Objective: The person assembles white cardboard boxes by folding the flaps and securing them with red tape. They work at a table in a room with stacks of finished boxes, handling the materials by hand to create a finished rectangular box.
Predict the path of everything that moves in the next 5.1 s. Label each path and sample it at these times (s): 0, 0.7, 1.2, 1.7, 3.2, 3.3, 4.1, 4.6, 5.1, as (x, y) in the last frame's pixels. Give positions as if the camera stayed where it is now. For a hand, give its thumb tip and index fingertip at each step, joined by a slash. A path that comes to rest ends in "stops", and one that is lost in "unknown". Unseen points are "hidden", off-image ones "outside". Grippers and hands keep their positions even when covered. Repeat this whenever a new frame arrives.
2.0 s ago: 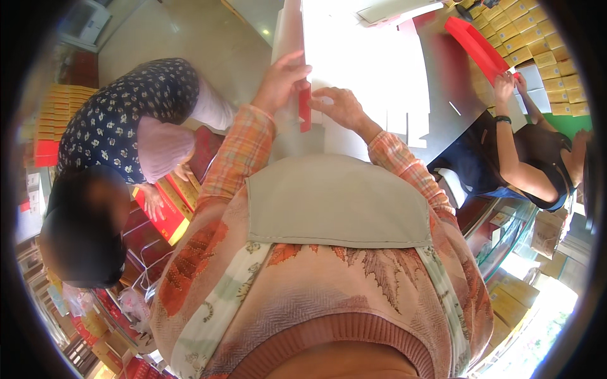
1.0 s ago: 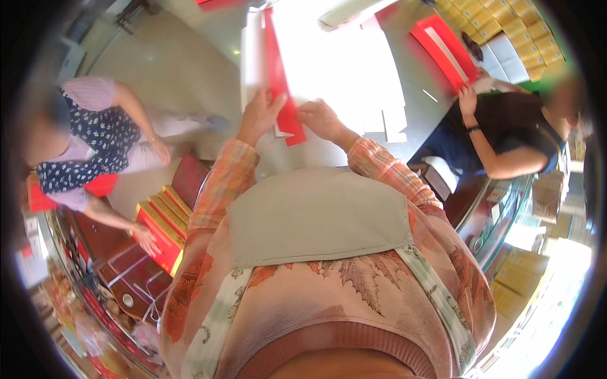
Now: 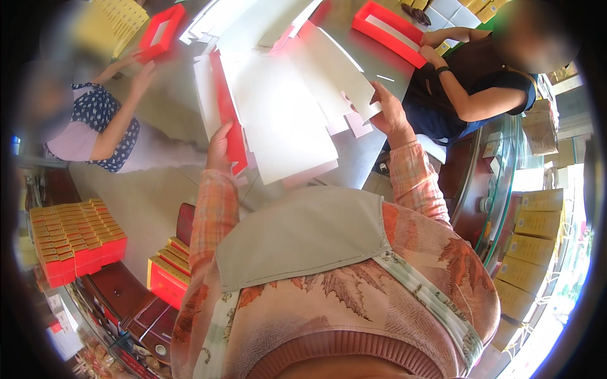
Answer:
red and white cardboard box: (283, 112) (248, 156) (233, 161) (227, 147) (239, 126) (240, 125) (239, 124) stops
left hand: (230, 119)/(240, 119) (219, 188)/(213, 174) (204, 221)/(212, 206) (203, 195)/(201, 187) (235, 179)/(242, 153) (235, 181)/(243, 153) (237, 166)/(244, 154) stops
right hand: (373, 81)/(358, 82) (295, 156)/(302, 134) (290, 188)/(278, 178) (292, 166)/(277, 158) (266, 147)/(264, 144) (266, 147)/(264, 143) (268, 149)/(261, 148) (278, 149)/(260, 145) (276, 147)/(263, 148)

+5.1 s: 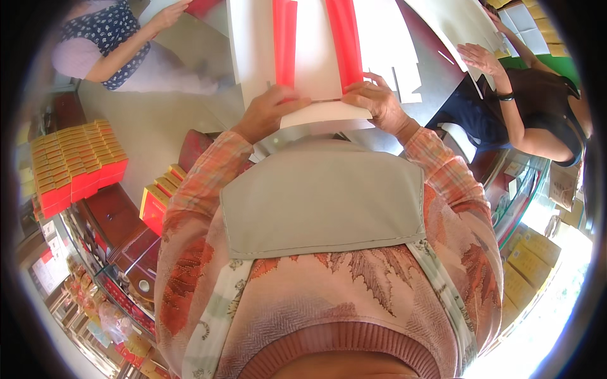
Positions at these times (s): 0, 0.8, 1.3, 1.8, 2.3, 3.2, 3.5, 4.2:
red and white cardboard box: (316, 49) (315, 42) (313, 32) (315, 25) (311, 21) (311, 21) (315, 30) (321, 36)
left hand: (296, 111)/(308, 102) (298, 98)/(310, 90) (303, 89)/(299, 84) (301, 66)/(294, 36) (315, 83)/(304, 71) (315, 91)/(309, 82) (315, 90)/(312, 83) (311, 90)/(309, 89)
right hand: (358, 104)/(344, 100) (350, 98)/(342, 90) (345, 85)/(347, 78) (350, 69)/(353, 60) (339, 88)/(339, 70) (335, 90)/(337, 79) (345, 89)/(345, 78) (341, 87)/(341, 86)

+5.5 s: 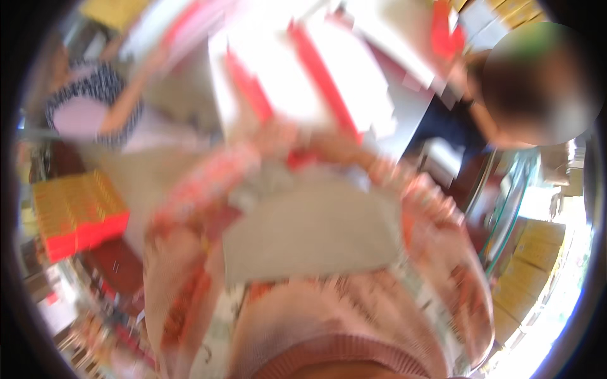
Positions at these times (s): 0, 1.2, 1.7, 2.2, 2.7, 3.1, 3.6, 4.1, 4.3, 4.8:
red and white cardboard box: (289, 95) (285, 101) (279, 97) (288, 99) (291, 97) (293, 98) (287, 100) (291, 102) (313, 84) (292, 95)
left hand: (287, 159)/(289, 150) (248, 160)/(246, 155) (268, 169)/(262, 167) (270, 176)/(267, 164) (269, 178)/(264, 167) (266, 176)/(261, 167) (271, 179)/(268, 163) (248, 158)/(246, 148) (257, 129)/(257, 106) (268, 141)/(275, 136)
right hand: (315, 157)/(300, 153) (309, 143)/(305, 137) (289, 157)/(277, 143) (291, 167)/(277, 161) (294, 174)/(272, 167) (297, 175)/(270, 169) (301, 154)/(289, 146) (342, 122)/(347, 116) (358, 127)/(358, 124) (357, 114)/(342, 100)

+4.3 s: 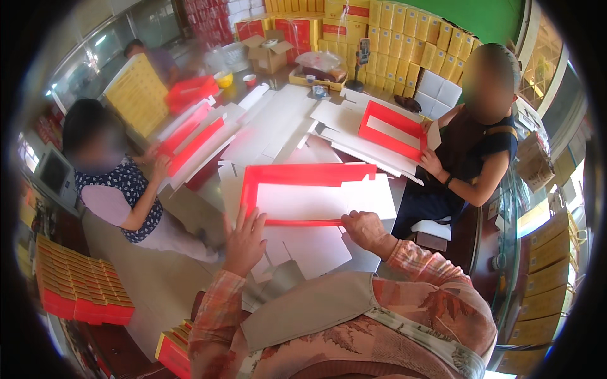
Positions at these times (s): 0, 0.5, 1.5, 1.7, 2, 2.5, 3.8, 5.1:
red and white cardboard box: (305, 197) (290, 209) (278, 204) (275, 204) (272, 207) (272, 205) (278, 207) (277, 208)
left hand: (265, 239)/(263, 219) (274, 249)/(280, 244) (274, 239)/(270, 235) (276, 241)/(271, 239) (279, 242)/(277, 236) (277, 244)/(277, 239) (273, 266)/(278, 237) (276, 249)/(284, 239)
right hand: (347, 226)/(347, 223) (344, 216)/(330, 207) (314, 215)/(317, 211) (310, 218)/(317, 215) (300, 229)/(308, 228) (307, 229)/(304, 230) (287, 238)/(297, 232) (314, 230)/(297, 226)

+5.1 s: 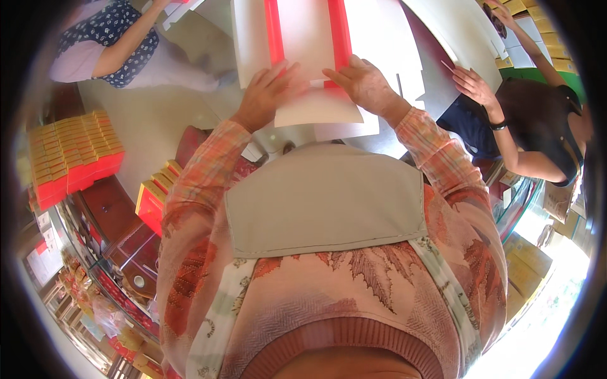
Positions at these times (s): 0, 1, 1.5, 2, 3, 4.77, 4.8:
red and white cardboard box: (307, 40) (309, 38) (310, 33) (311, 33) (302, 33) (304, 52) (305, 52)
left hand: (290, 92)/(304, 82) (286, 94)/(292, 83) (294, 74)/(285, 64) (299, 73)/(298, 49) (324, 61)/(320, 57) (307, 118)/(305, 100) (307, 118)/(305, 100)
right hand: (345, 83)/(326, 71) (347, 88)/(342, 79) (344, 74)/(348, 68) (340, 80)/(342, 64) (335, 88)/(336, 66) (334, 106)/(321, 100) (333, 108)/(320, 101)

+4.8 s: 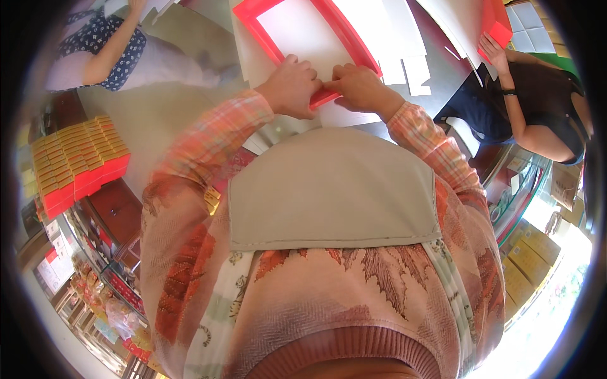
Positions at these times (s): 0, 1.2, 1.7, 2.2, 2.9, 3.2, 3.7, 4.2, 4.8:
red and white cardboard box: (305, 43) (329, 58) (332, 60) (330, 56) (339, 58) (338, 55) outside hidden outside
left hand: (312, 108)/(309, 90) (276, 85)/(281, 80) (290, 125)/(292, 106) (291, 121)/(291, 101) (292, 121)/(293, 101) (294, 109)/(299, 107) (304, 47)/(308, 43) outside (221, 45)/(209, 39)
right hand: (338, 96)/(324, 91) (342, 115)/(335, 91) (364, 94)/(355, 78) (323, 120)/(307, 106) (322, 119)/(301, 105) (330, 105)/(329, 101) (372, 69)/(378, 50) (344, 80)/(341, 61) (343, 74)/(342, 57)

